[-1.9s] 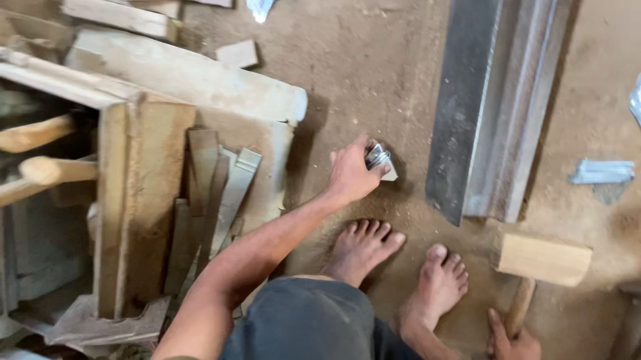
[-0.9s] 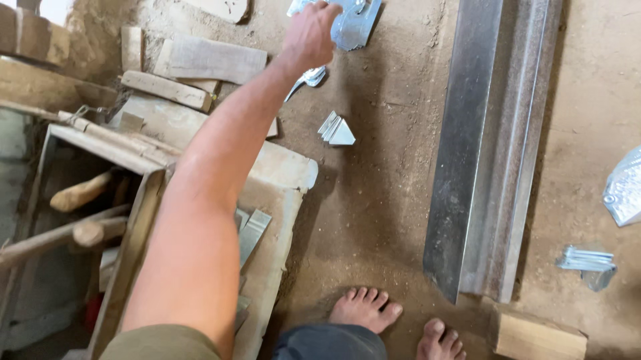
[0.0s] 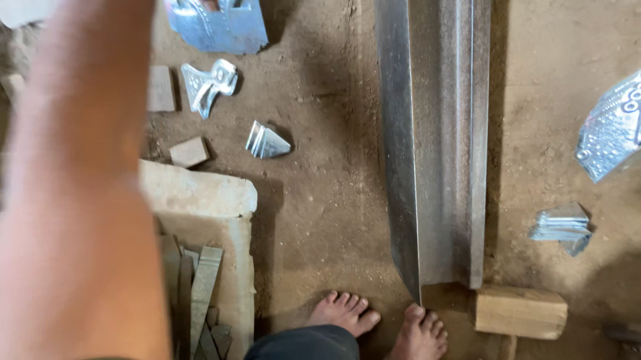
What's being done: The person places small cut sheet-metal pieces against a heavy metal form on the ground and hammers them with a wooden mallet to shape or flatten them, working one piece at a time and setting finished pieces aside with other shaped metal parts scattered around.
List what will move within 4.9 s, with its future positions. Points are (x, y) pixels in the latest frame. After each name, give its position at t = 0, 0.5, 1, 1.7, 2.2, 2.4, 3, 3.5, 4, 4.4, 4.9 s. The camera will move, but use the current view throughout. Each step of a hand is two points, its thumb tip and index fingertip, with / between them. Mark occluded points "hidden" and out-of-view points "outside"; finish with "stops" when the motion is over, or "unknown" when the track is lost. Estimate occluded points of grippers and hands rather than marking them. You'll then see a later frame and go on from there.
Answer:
wooden mallet: (520, 315) (527, 305) (525, 308) (521, 312) (527, 297) (531, 297) outside outside outside outside outside
embossed crest-shaped metal plate: (218, 20) (305, 74) (320, 85) (320, 85) (320, 85) (330, 91) (317, 181) (412, 240) (423, 226) (427, 221) (435, 211)
left hand: (363, 311)/(374, 300) (338, 104)/(336, 75) (309, 95)/(259, 46) (293, 86)/(263, 33) (342, 93)/(324, 24) (346, 97)/(325, 34) (324, 135)/(326, 131) (397, 215)/(387, 171) (413, 202)/(409, 198) (419, 193)/(412, 191) (427, 191)/(425, 183)
right hand: (413, 300)/(435, 306) (423, 302)/(443, 306) (413, 285)/(420, 281) (418, 288)/(426, 280) (494, 338)/(503, 345) (497, 336)/(508, 348) (464, 280)/(490, 260) (453, 224)/(457, 220) (506, 343)/(536, 354) outside outside/(550, 356)

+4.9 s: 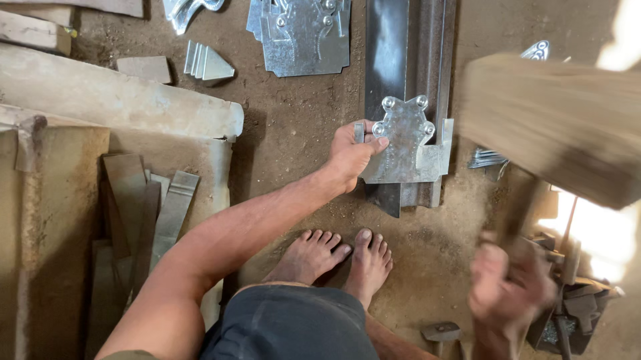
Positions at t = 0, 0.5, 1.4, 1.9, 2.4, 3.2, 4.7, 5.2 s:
wooden mallet: (546, 145) (636, 223) (551, 196) (563, 193) (480, 212) (566, 196) hidden (593, 287)
embossed crest-shaped metal plate: (405, 143) (407, 142) (400, 143) (401, 144) (400, 142) (402, 144) (402, 147) (387, 141)
left hand: (385, 143)/(384, 136) (388, 141)/(387, 133) (375, 144)/(369, 124) (373, 154)/(372, 131) (375, 153)/(371, 138) (374, 155)/(368, 138) (377, 155)/(370, 139) (357, 149)/(351, 131)
right hand: (492, 249)/(488, 248) (539, 242)/(523, 242) (464, 265)/(458, 273) (483, 282)/(472, 289) (458, 280)/(467, 294) (470, 279)/(467, 283) (556, 306)/(534, 292) (498, 271)/(501, 277)

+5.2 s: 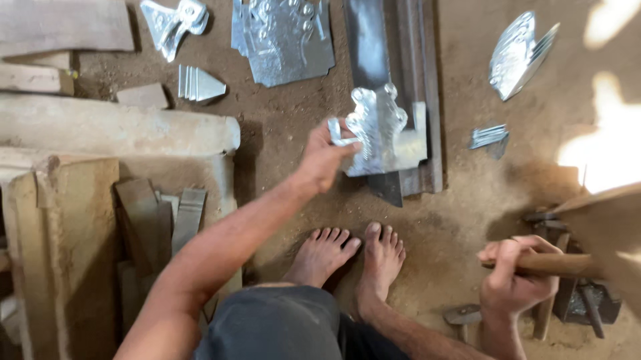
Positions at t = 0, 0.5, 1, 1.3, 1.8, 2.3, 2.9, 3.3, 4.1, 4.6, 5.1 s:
wooden mallet: (601, 250) (466, 215) (466, 215) (466, 215) (466, 215) (466, 215) (548, 229) (599, 219) (551, 85) (530, 168) (591, 336)
embossed crest-shaped metal plate: (381, 133) (306, 128) stops
embossed crest-shaped metal plate: (286, 40) (286, 40) (296, 44) (297, 22) (380, 143) (392, 146) (398, 133) (399, 127) (397, 119) (393, 128) (396, 123)
left hand: (356, 144)/(348, 128) (282, 146)/(263, 102) (295, 57)/outside (279, 26)/(283, 7) (377, 115)/(378, 103) (366, 146)/(365, 132) (375, 140)/(369, 126) (381, 131)/(374, 120) (382, 125)/(371, 110) (373, 132)/(364, 110) (374, 138)/(366, 119)
right hand: (513, 248)/(516, 253) (486, 246)/(486, 243) (490, 229)/(491, 230) (472, 210)/(476, 206) (428, 151)/(428, 135) (462, 174)/(462, 165) (502, 286)/(495, 284) (543, 231)/(528, 226) (497, 203)/(490, 207) (477, 240)/(469, 253) (486, 272)/(487, 270)

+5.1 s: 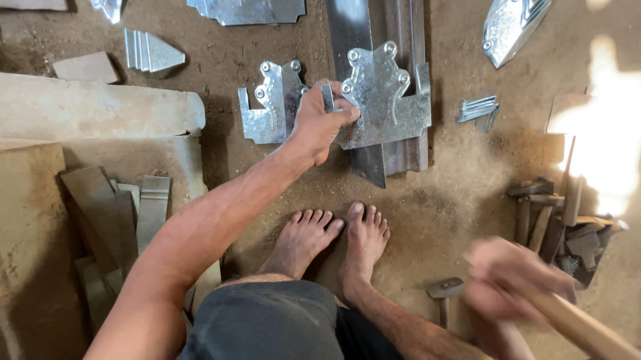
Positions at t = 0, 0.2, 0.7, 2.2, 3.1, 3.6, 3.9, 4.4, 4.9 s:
wooden mallet: (571, 322) (549, 159) (587, 338) (495, 64) (435, 209) (435, 209) (435, 209) (435, 209) (484, 206)
embossed crest-shaped metal plate: (380, 99) (378, 102) (377, 111) (377, 103) (273, 110) stops
embossed crest-shaped metal plate: (250, 9) (250, 9) (250, 9) (250, 9) hidden hidden (393, 159) (379, 115) (380, 107)
right hand: (468, 253)/(469, 249) (466, 247)/(468, 244) (541, 318)/(517, 288) (459, 174)/(464, 171) (476, 213)/(481, 215) (455, 195)/(462, 191) (408, 172)/(426, 143) (447, 176)/(462, 162) (474, 260)/(473, 259)

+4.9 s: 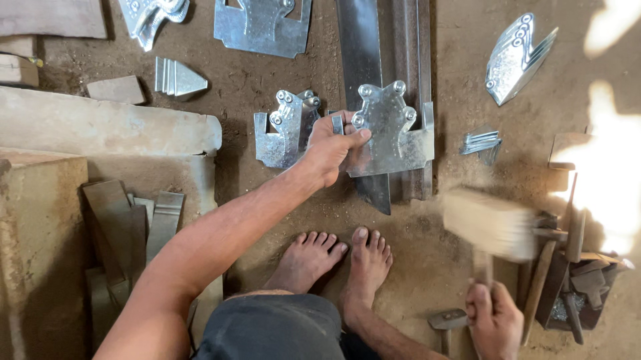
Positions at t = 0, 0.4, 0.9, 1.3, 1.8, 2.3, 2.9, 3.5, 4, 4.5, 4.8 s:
wooden mallet: (488, 232) (546, 118) (558, 126) (569, 133) (525, 179) (578, 351) (540, 191) (468, 130) (590, 319) (486, 97) (515, 248)
embossed crest-shaped metal plate: (389, 133) (391, 132) (395, 127) (390, 127) (383, 127) (385, 124) (383, 131) (380, 134) (389, 129) (386, 127) (322, 130)
left hand: (369, 130)/(363, 124) (372, 129)/(366, 125) (376, 130)/(372, 117) (374, 130)/(368, 112) (363, 135)/(359, 112) (364, 139)/(358, 121) (365, 141)/(357, 126) (364, 143)/(355, 129) (367, 140)/(358, 125) (368, 137)/(360, 123) (303, 143)/(294, 114)
right hand: (478, 285)/(476, 284) (512, 237)/(499, 238) (546, 243)/(530, 232) (492, 224)/(483, 225) (462, 247)/(457, 254) (514, 295)/(502, 295) (473, 269)/(474, 261) (465, 232)/(470, 234) (526, 252)/(507, 241) (469, 198)/(474, 201) (470, 262)/(481, 265)

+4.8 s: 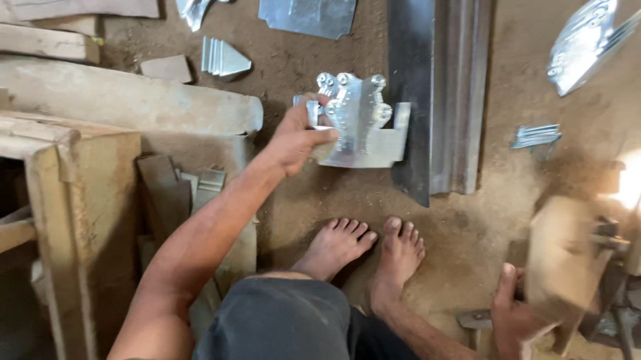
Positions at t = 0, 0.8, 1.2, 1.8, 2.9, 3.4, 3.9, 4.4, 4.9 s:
wooden mallet: (561, 262) (497, 232) (497, 232) (497, 232) (635, 277) (529, 81) (574, 174) (561, 179) (585, 184)
embossed crest-shaped metal plate: (359, 125) (319, 124) stops
embossed crest-shaped metal plate: (307, 15) (310, 11) (457, 135) (426, 132) (430, 124) stops
left hand: (338, 137)/(331, 108) (305, 27)/outside (375, 118)/(383, 122) (401, 138)/(391, 132) (413, 127)/(408, 119) (414, 124)/(408, 113) (402, 126)/(393, 108) (397, 139)/(396, 116) (401, 133)/(394, 110)
right hand: (505, 273)/(517, 277) (495, 250)/(502, 251) (444, 201)/(468, 179) (486, 212)/(511, 200) (551, 222)/(542, 228) (510, 199)/(507, 210) (503, 250)/(492, 255) (494, 252)/(485, 259) (513, 264)/(500, 267)

